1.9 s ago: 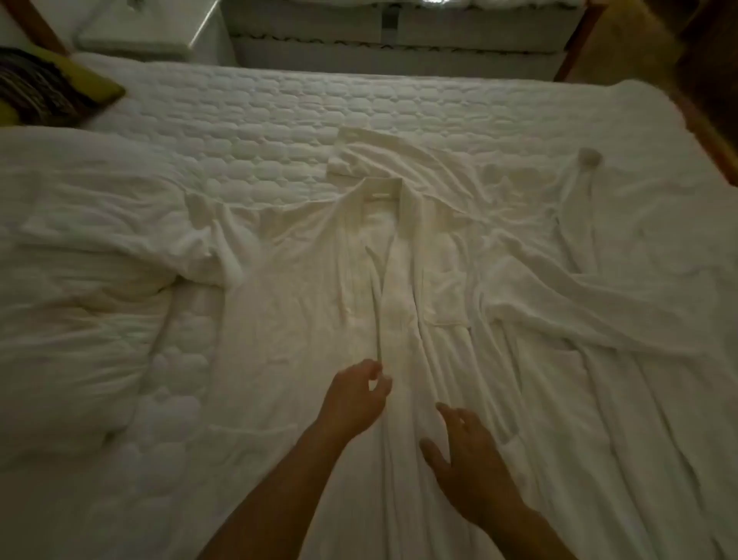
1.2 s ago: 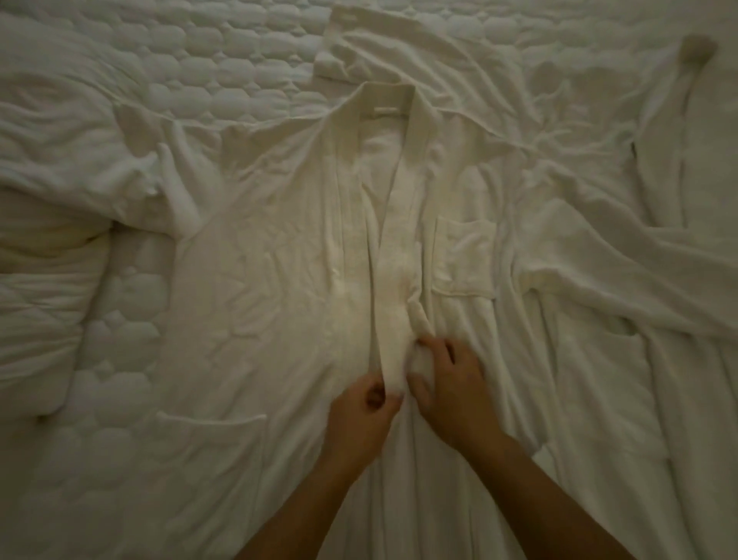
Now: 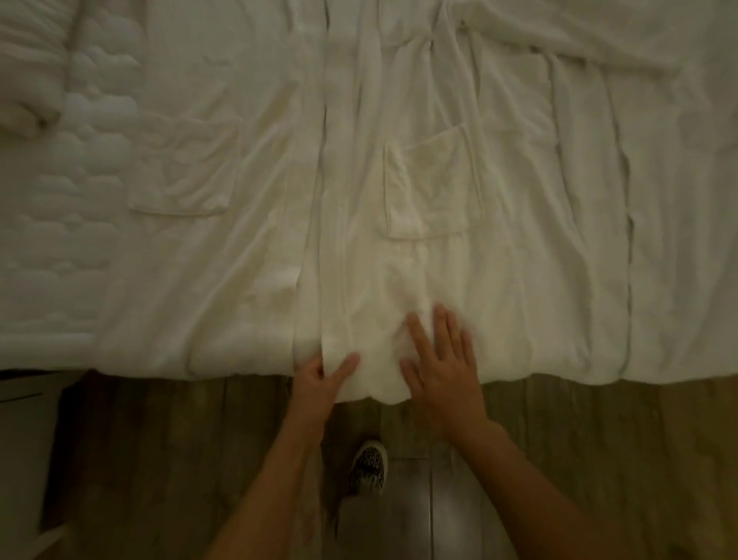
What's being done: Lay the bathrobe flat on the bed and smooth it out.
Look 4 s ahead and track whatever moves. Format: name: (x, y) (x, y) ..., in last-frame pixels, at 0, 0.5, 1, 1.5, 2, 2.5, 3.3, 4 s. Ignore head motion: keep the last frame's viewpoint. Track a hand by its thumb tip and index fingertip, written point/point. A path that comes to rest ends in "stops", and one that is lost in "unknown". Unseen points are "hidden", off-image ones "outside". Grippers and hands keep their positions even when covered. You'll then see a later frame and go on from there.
white bathrobe: (317, 144) (317, 150) (331, 144) (331, 144) (331, 144) (339, 114) (372, 64) (422, 59)
left hand: (355, 354)/(348, 342) (310, 407)/(305, 421) (342, 258)/(332, 210) (361, 6)/outside (366, 5)/outside (327, 44)/(327, 25) outside outside
right hand: (404, 359)/(415, 315) (408, 374)/(418, 329) (399, 260)/(419, 212) (398, 38)/(410, 16) outside outside outside outside

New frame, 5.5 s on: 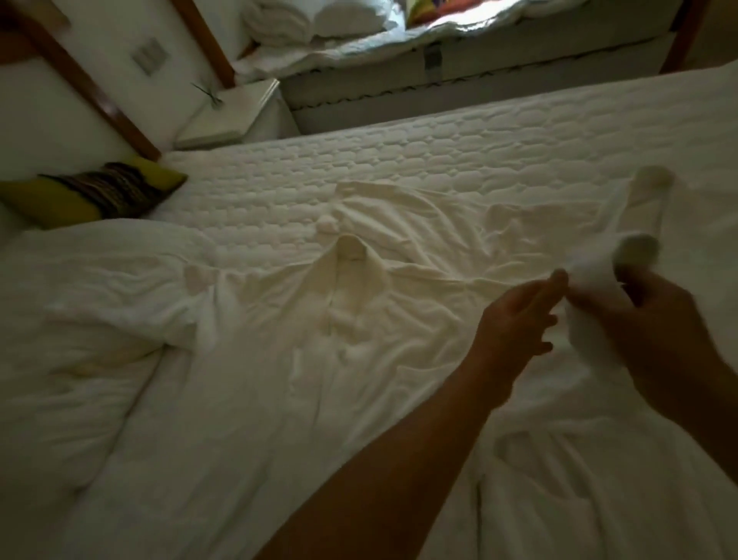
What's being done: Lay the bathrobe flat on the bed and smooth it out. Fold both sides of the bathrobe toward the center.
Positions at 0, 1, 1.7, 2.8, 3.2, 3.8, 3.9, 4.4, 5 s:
white bathrobe: (323, 416) (227, 383) (231, 420) (272, 430) (196, 389) (91, 329) (86, 327) (194, 376) (208, 358)
left hand: (564, 273)/(558, 284) (73, 286)/(56, 300) (120, 292)/(119, 290) (275, 310)/(274, 311) (213, 275)/(223, 279) (54, 268)/(68, 278) (59, 276)/(69, 286) (87, 277)/(98, 263) (190, 280)/(188, 287)
right hand: (567, 273)/(578, 260) (175, 350)/(195, 336) (239, 373)/(255, 337) (272, 385)/(275, 359) (214, 334)/(235, 301) (28, 310)/(55, 281) (14, 323)/(55, 290) (233, 299)/(238, 286) (291, 267)/(308, 274)

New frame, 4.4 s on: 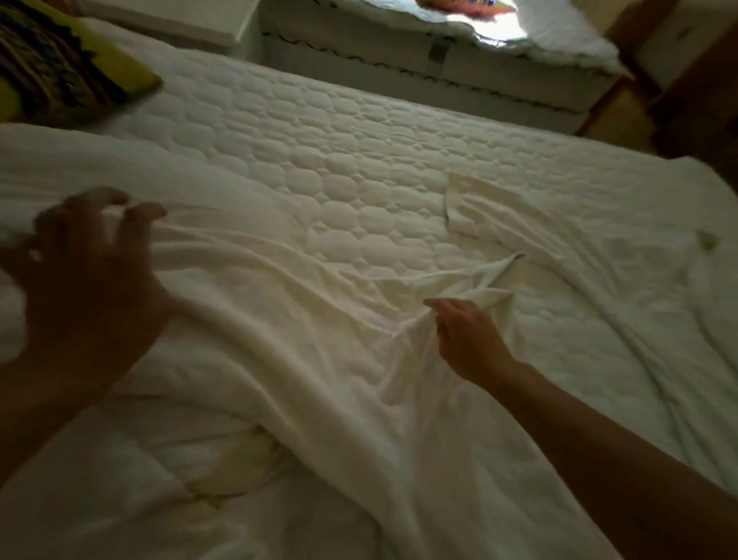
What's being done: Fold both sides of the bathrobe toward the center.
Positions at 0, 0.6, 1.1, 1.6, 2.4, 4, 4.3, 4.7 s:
white bathrobe: (427, 445) (436, 419) (436, 416) (448, 405) (450, 441) (386, 393) (455, 436) (475, 487)
left hand: (167, 272)/(171, 241) (362, 289)/(341, 297) (330, 290)/(311, 304) (328, 292)/(311, 304) (349, 296)/(324, 297) (133, 189)/(62, 159) (78, 279)/(10, 247) (379, 335)/(346, 287)
right hand: (442, 323)/(425, 301) (489, 281)/(498, 290) (476, 261)/(489, 279) (479, 250)/(498, 273) (403, 289)/(421, 301) (400, 302)/(413, 287) (384, 355)/(409, 322) (446, 373)/(461, 333)

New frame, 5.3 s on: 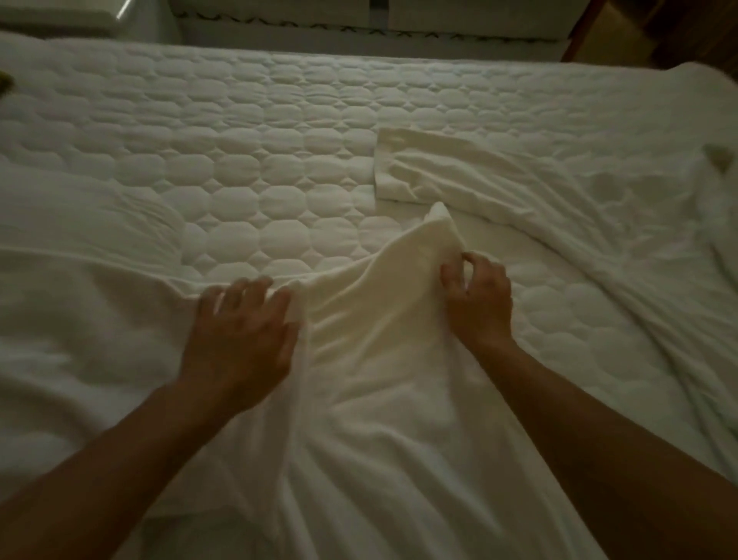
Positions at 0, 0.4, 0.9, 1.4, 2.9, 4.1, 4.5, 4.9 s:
white bathrobe: (404, 473) (405, 441) (402, 425) (410, 465) outside outside outside outside
left hand: (288, 327)/(275, 310) (364, 263)/(352, 271) (339, 252)/(335, 272) (320, 237)/(308, 233) outside unknown
right hand: (451, 259)/(466, 255) (452, 239)/(441, 236) (455, 201)/(461, 175) (388, 265)/(407, 223) outside unknown

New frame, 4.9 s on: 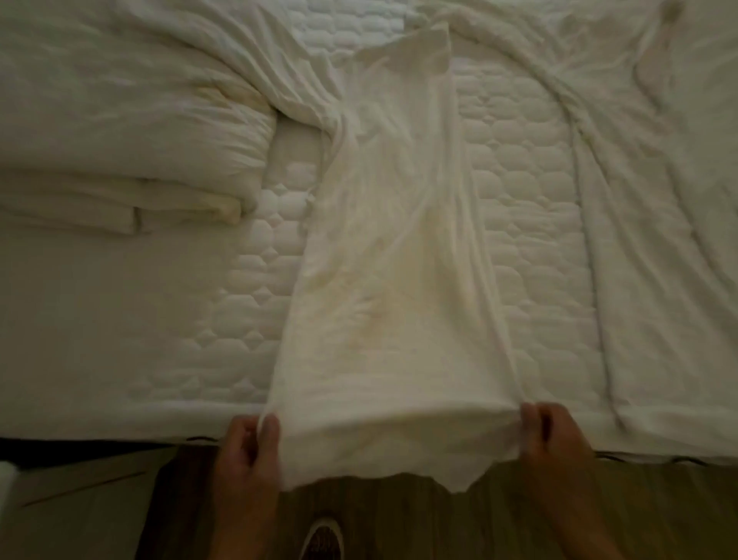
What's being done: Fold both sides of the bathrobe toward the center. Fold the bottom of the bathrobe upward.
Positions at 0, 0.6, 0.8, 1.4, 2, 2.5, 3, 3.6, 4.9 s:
white bathrobe: (386, 231) (396, 242) (401, 258) (400, 300) (419, 289) (401, 216) (393, 211) (396, 206) (395, 199)
left hand: (277, 414)/(279, 435) (297, 464)/(295, 462) (341, 478)/(313, 447) (325, 529)/(311, 513) outside (280, 211)/(306, 226) (391, 252)/(385, 223) (358, 259)/(347, 225) (312, 212)/(303, 222)
right hand: (525, 401)/(526, 424) (501, 444)/(516, 449) (467, 477)/(492, 445) (490, 545)/(496, 539) outside/(559, 554) (543, 218)/(525, 226) (399, 247)/(408, 213) (423, 258)/(440, 225) (468, 233)/(480, 234)

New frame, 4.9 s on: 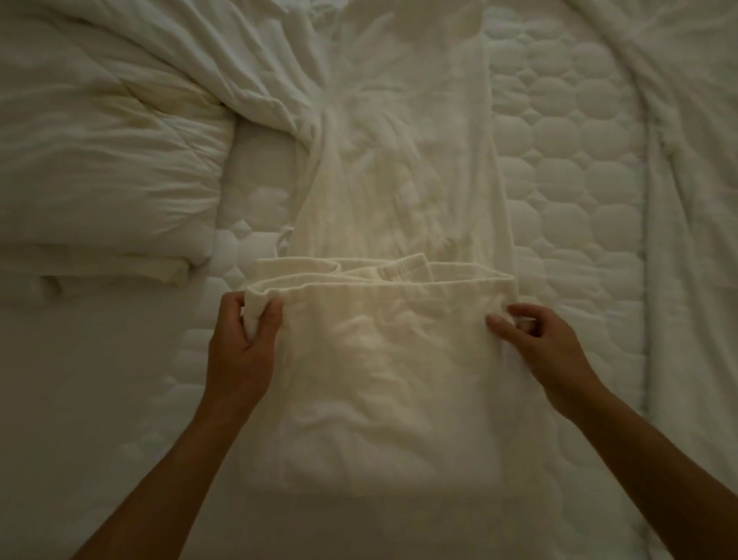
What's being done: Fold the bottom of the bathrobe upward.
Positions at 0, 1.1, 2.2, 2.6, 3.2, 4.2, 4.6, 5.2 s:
white bathrobe: (392, 266) (398, 229) (384, 156) (339, 75) (284, 19) (391, 190) (395, 213) (392, 236)
left hand: (274, 300)/(265, 310) (284, 222)/(267, 226) (203, 97)/(177, 95) outside outside (351, 85)/(344, 47) (358, 72)/(343, 39) (312, 360)/(272, 339)
right hand: (489, 318)/(504, 305) (535, 226)/(528, 229) (365, 230)/(395, 175) outside outside (412, 67)/(436, 26) (414, 68)/(438, 35) (480, 380)/(510, 361)

